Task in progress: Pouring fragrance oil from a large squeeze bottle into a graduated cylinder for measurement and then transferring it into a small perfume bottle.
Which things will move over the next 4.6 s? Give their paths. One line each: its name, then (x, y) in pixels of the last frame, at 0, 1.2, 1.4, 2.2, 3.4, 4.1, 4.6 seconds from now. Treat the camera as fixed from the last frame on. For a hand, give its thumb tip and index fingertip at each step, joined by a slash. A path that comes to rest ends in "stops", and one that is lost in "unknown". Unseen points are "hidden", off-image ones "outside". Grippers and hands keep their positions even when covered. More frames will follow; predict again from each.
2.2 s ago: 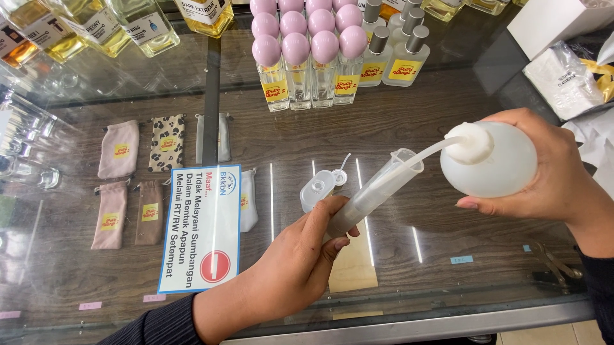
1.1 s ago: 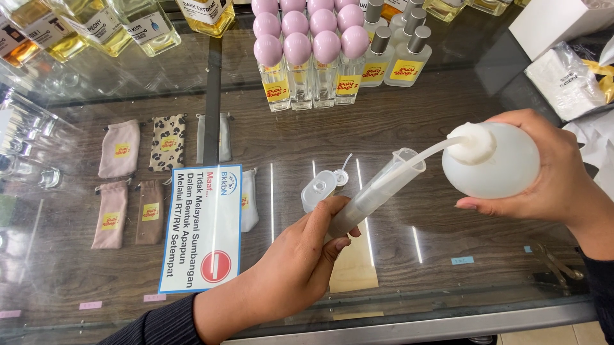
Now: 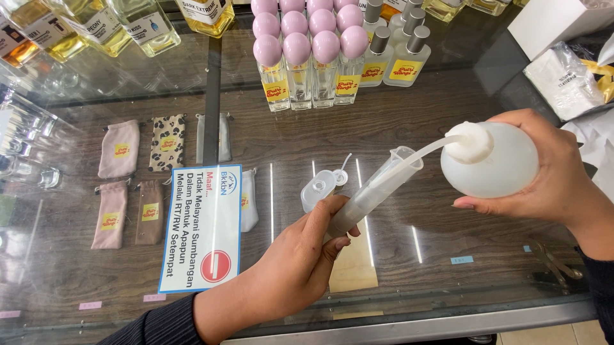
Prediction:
translucent plastic graduated cylinder: (369, 195) (370, 194) (369, 194) (367, 207) stops

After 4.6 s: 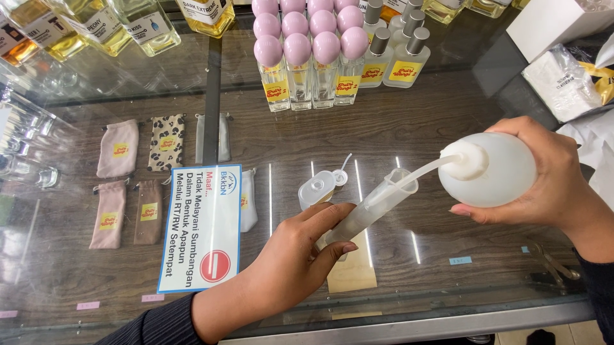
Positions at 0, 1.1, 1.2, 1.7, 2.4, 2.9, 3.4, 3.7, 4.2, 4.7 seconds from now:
large white plastic squeeze bottle: (487, 170) (498, 160) (502, 157) (508, 121) stops
translucent plastic graduated cylinder: (366, 212) (364, 210) (363, 210) (357, 219) (368, 225) (380, 244) (403, 216) (429, 198) (396, 194) (381, 183)
small frosted perfume bottle with yellow label: (316, 191) (316, 191) (316, 191) (316, 191) (316, 191) (316, 191) (316, 191) (316, 191) (317, 192) (321, 206)
left hand: (347, 244)/(357, 215) (346, 240)/(352, 217) (346, 240)/(351, 218) (346, 240)/(348, 218) (355, 251)/(358, 226) (356, 262)/(368, 235) (334, 240)/(336, 220) (328, 229)/(306, 182) (325, 209)/(309, 159) (330, 215)/(320, 172)
right hand: (456, 215)/(488, 139) (470, 208)/(491, 126) (475, 204)/(497, 123) (495, 155)/(516, 79) (534, 250)/(566, 214) (366, 277)/(370, 224) (383, 236)/(383, 189) (402, 215)/(407, 193) (386, 207)/(398, 181) (377, 195)/(383, 172)

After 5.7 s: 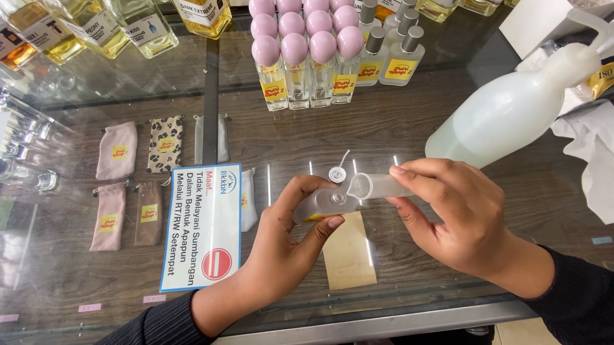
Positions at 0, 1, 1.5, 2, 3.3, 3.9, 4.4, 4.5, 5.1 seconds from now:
left hand: (338, 215)/(331, 190) (338, 213)/(331, 191) (339, 219)/(332, 200) (336, 224)/(333, 204) (344, 226)/(343, 200) (342, 223)/(341, 199) (344, 225)/(342, 203) stops
right hand: (394, 195)/(398, 175) (392, 190)/(390, 175) (389, 195)/(388, 177) (391, 197)/(396, 179) (392, 185)/(386, 168) (390, 187)/(385, 170) stops

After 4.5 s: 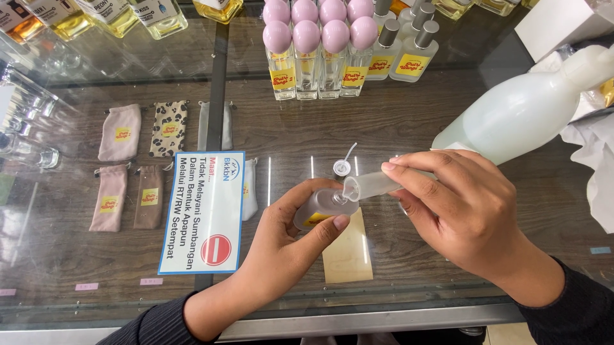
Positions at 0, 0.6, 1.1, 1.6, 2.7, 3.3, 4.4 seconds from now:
right hand: (397, 185)/(389, 166) (400, 182)/(390, 168) (405, 176)/(391, 169) (404, 181)/(392, 171) (405, 178)/(391, 171) stops

